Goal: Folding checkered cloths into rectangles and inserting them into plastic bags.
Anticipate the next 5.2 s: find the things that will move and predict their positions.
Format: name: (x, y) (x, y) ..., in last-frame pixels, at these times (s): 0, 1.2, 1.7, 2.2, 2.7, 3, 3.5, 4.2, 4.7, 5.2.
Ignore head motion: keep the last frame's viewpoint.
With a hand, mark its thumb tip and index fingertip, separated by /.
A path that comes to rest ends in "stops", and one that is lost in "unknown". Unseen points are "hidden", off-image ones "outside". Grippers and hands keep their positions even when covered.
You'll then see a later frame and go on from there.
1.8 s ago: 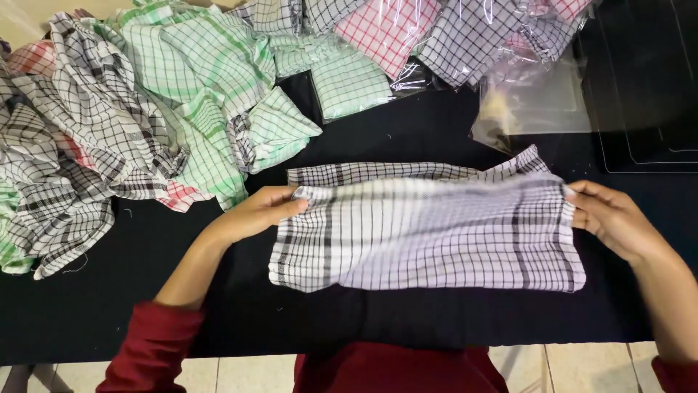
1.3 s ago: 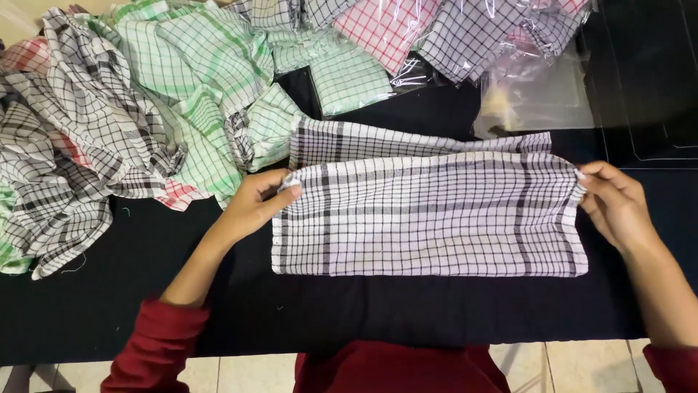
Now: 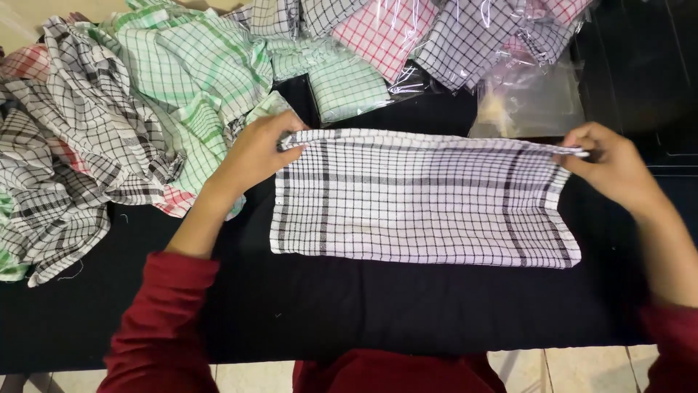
black-and-white checkered cloth: (423, 199) (428, 210) (431, 213) (429, 214) (431, 214) (433, 210) (433, 209) (431, 212) (434, 238) (435, 241)
left hand: (305, 149)/(298, 140) (365, 184)/(365, 156) (341, 186)/(342, 154) (296, 152)/(299, 153) (299, 153)/(300, 152) (320, 144)/(309, 127) (377, 233)/(378, 189) (336, 159)/(341, 147) (286, 240)/(306, 228) (354, 235)/(345, 226)
right hand: (559, 163)/(562, 149) (512, 174)/(517, 140) (516, 192)/(526, 165) (548, 170)/(546, 169) (580, 175)/(587, 167) (558, 171)/(569, 146) (478, 221)/(494, 184) (522, 165)/(512, 155) (568, 264)/(559, 256) (548, 256)/(528, 240)

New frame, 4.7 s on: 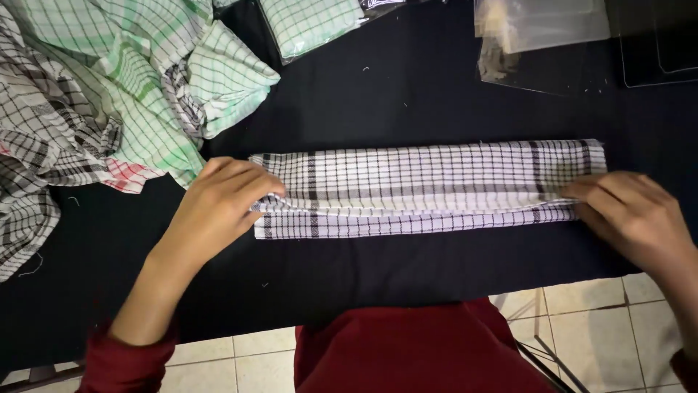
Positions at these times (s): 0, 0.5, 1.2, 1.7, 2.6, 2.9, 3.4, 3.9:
black-and-white checkered cloth: (428, 190) (428, 194) (427, 199) (424, 199) (370, 180) (395, 175) (451, 156) (457, 160)
left hand: (259, 210)/(278, 195) (332, 199)/(323, 188) (406, 245)/(430, 188) (322, 197)/(320, 151) (209, 197)/(210, 200) (283, 186)/(289, 164) (450, 188)/(453, 156) (387, 135)/(386, 129)
right hand: (577, 201)/(567, 193) (557, 197)/(534, 180) (445, 224)/(426, 166) (520, 194)/(518, 143) (495, 136)/(501, 102) (466, 139)/(470, 112) (442, 175)/(444, 165) (494, 141)/(478, 130)

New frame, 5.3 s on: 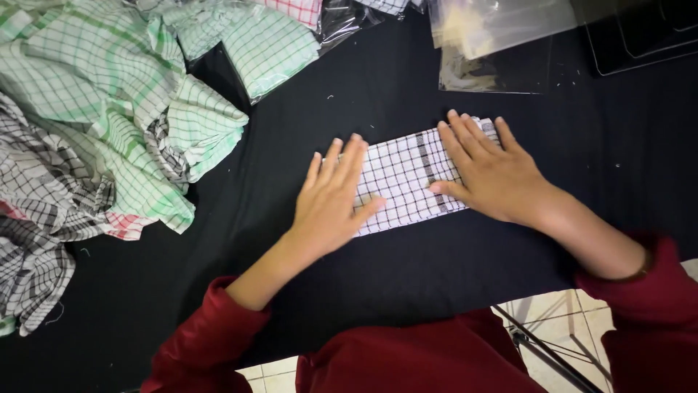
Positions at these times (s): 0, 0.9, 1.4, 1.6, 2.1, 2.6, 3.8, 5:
black-and-white checkered cloth: (409, 178) (368, 186) (407, 179) (409, 175) (413, 170) (414, 172) (368, 163) (363, 166)
clear plastic bag: (494, 44) (494, 44) (494, 44) (494, 44) (494, 44) (494, 44) (498, 26) (360, 167)
left hand: (384, 202)/(364, 147) (301, 192)/(288, 175) (413, 183)/(395, 155) (423, 182)/(410, 145) (434, 199)/(424, 143) (436, 209)/(413, 132) (411, 210)/(417, 146) (330, 122)/(361, 98)
right hand: (430, 186)/(441, 130) (410, 211)/(411, 143) (432, 162)/(427, 155) (432, 161)/(435, 163) (450, 131)/(451, 103) (429, 168)/(425, 125) (466, 115)/(468, 78) (400, 235)/(384, 212)

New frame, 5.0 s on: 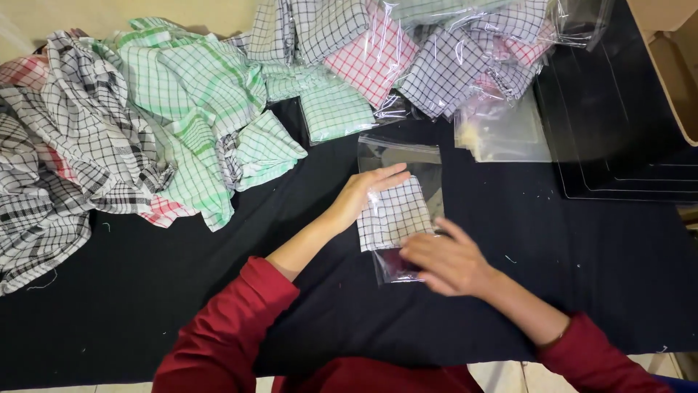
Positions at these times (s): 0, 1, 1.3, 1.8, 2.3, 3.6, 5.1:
black-and-white checkered cloth: (394, 214) (398, 220) (398, 218) (395, 218) (396, 219) (501, 163) (441, 217)
clear plastic bag: (401, 210) (394, 208) (385, 209) (391, 211) (387, 215) (379, 228) (362, 247)
left hand: (380, 173)/(404, 164) (372, 171)/(405, 162) (360, 172)/(403, 157) (364, 169)/(406, 163) (376, 178)/(408, 175) (396, 209)/(404, 194) (368, 161)/(407, 183)
right hand: (416, 275)/(406, 253) (427, 201)/(429, 206) (417, 201)/(425, 202) (411, 211)/(415, 212) (407, 217)/(405, 211) (519, 167)/(554, 133) (452, 205)/(446, 167)

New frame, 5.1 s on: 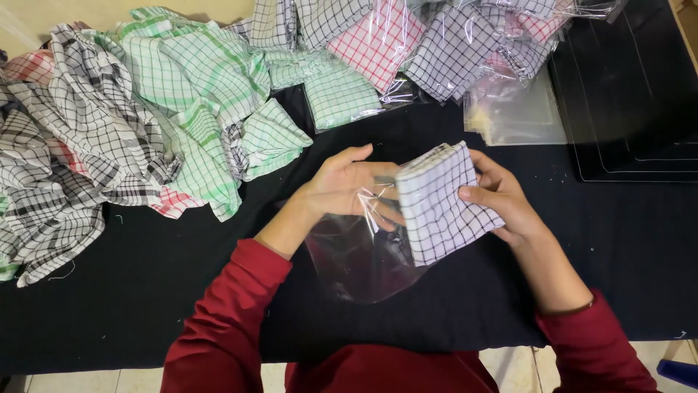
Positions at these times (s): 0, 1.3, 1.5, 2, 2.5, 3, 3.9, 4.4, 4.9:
black-and-white checkered cloth: (447, 203) (417, 157) (419, 155) (431, 156) (411, 220) (416, 180) (437, 212) (428, 211) (436, 211)
clear plastic bag: (365, 235) (388, 143) (391, 143) (433, 157) (430, 209) (439, 173) (467, 180) (457, 177) (460, 168)
left hand: (371, 146)/(412, 169) (431, 188)/(419, 165) (433, 190)/(421, 167) (453, 257)/(455, 246) (426, 231)/(432, 191) (419, 184)/(428, 162) (441, 209)/(430, 156) (426, 187)/(432, 181) (440, 200)/(432, 162)
right hand: (459, 190)/(452, 151) (444, 175)/(440, 172) (443, 178)/(444, 174) (455, 182)/(464, 179) (426, 232)/(422, 220) (474, 206)/(517, 158) (488, 183)/(464, 189) (506, 200)/(467, 168) (483, 182)/(481, 165)

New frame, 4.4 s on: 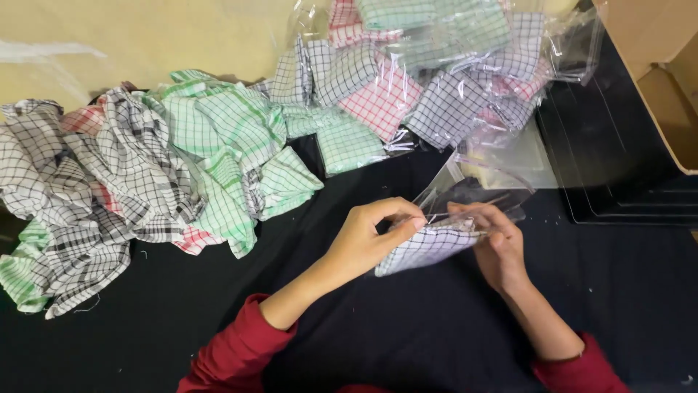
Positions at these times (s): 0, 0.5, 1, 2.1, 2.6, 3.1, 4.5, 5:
black-and-white checkered cloth: (428, 247) (435, 246) (439, 230) (434, 220) (515, 145) (543, 18) stops
clear plastic bag: (453, 216) (456, 208) (450, 196) (436, 197) (532, 129) (553, 26) stops
left hand: (424, 224)/(429, 219) (436, 236)/(429, 202) (416, 217)/(413, 192) (404, 206)/(405, 189) (414, 308)/(417, 262) (416, 303)/(416, 261) (169, 165)/(153, 158) (104, 123)/(117, 139)
right hand: (498, 237)/(464, 207) (479, 221)/(477, 205) (475, 217)/(470, 207) (455, 216)/(461, 189) (550, 150)/(548, 140) (522, 88)/(551, 67) (389, 260)/(376, 239) (390, 261)/(376, 236)

